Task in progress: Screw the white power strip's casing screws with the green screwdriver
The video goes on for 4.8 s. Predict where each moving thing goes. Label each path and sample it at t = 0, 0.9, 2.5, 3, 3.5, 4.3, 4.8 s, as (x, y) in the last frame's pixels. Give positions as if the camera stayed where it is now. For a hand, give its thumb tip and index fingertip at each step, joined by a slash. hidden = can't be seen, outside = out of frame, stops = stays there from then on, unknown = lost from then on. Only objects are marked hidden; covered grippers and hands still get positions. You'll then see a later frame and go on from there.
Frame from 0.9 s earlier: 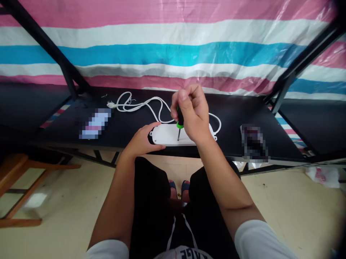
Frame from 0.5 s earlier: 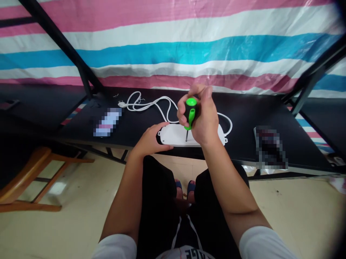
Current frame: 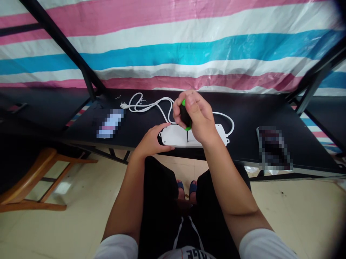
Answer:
green and black screwdriver: (187, 120) (192, 115) (189, 114) (195, 117) stops
right hand: (189, 97)/(180, 107) (181, 101)/(188, 102) (190, 100)/(182, 97) (197, 100)/(195, 104) (200, 96)/(181, 104) (202, 97)/(187, 102) (203, 96)/(189, 103)

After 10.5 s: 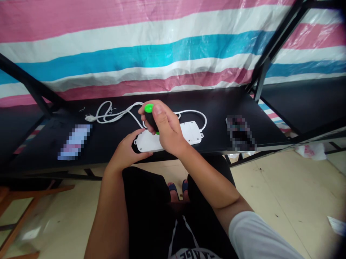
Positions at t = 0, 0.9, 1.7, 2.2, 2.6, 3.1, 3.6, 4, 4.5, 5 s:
green and black screwdriver: (153, 122) (156, 121) (159, 122) (161, 122) (159, 121) (158, 121) (163, 119) (160, 119) (159, 120) (154, 117)
right hand: (151, 103)/(141, 113) (141, 110)/(146, 110) (153, 111)/(153, 102) (163, 103)/(154, 102) (151, 107)/(155, 110) (156, 103)/(150, 107) (150, 103)/(151, 107) (146, 110)/(155, 104) (152, 94)/(147, 102) (128, 108)/(143, 103)

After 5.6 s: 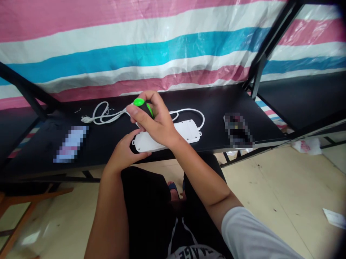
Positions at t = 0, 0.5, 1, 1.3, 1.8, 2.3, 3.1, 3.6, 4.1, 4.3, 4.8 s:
green and black screwdriver: (148, 114) (152, 115) (154, 117) (147, 119) (151, 118) (152, 118) (155, 117) (159, 118) (158, 118) stops
right hand: (128, 109)/(137, 105) (130, 106)/(142, 107) (153, 92)/(142, 102) (135, 98)/(138, 105) (143, 95)/(140, 106) (142, 92)/(140, 107) (153, 82)/(139, 98) (165, 82)/(143, 96) (149, 89)/(147, 99) (138, 98)/(149, 103) (139, 95)/(153, 98)

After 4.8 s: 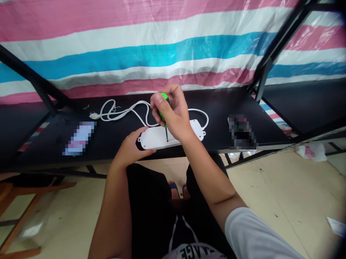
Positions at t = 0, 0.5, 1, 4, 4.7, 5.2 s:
green and black screwdriver: (164, 114) (163, 115) (166, 114) (158, 103) stops
right hand: (151, 92)/(162, 96) (148, 92)/(155, 98) (176, 75)/(147, 98) (148, 71)/(150, 86) (166, 73)/(151, 88) (153, 75)/(146, 89)

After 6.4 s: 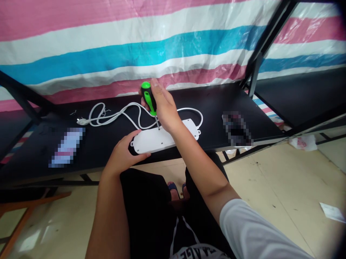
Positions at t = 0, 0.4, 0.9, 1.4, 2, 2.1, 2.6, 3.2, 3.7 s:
right hand: (151, 71)/(141, 92) (133, 84)/(147, 93) (155, 69)/(144, 83) (136, 74)/(144, 92) (138, 70)/(141, 89) (138, 72)/(142, 91) (134, 81)/(141, 98) (139, 76)/(143, 92) (131, 82)/(139, 92)

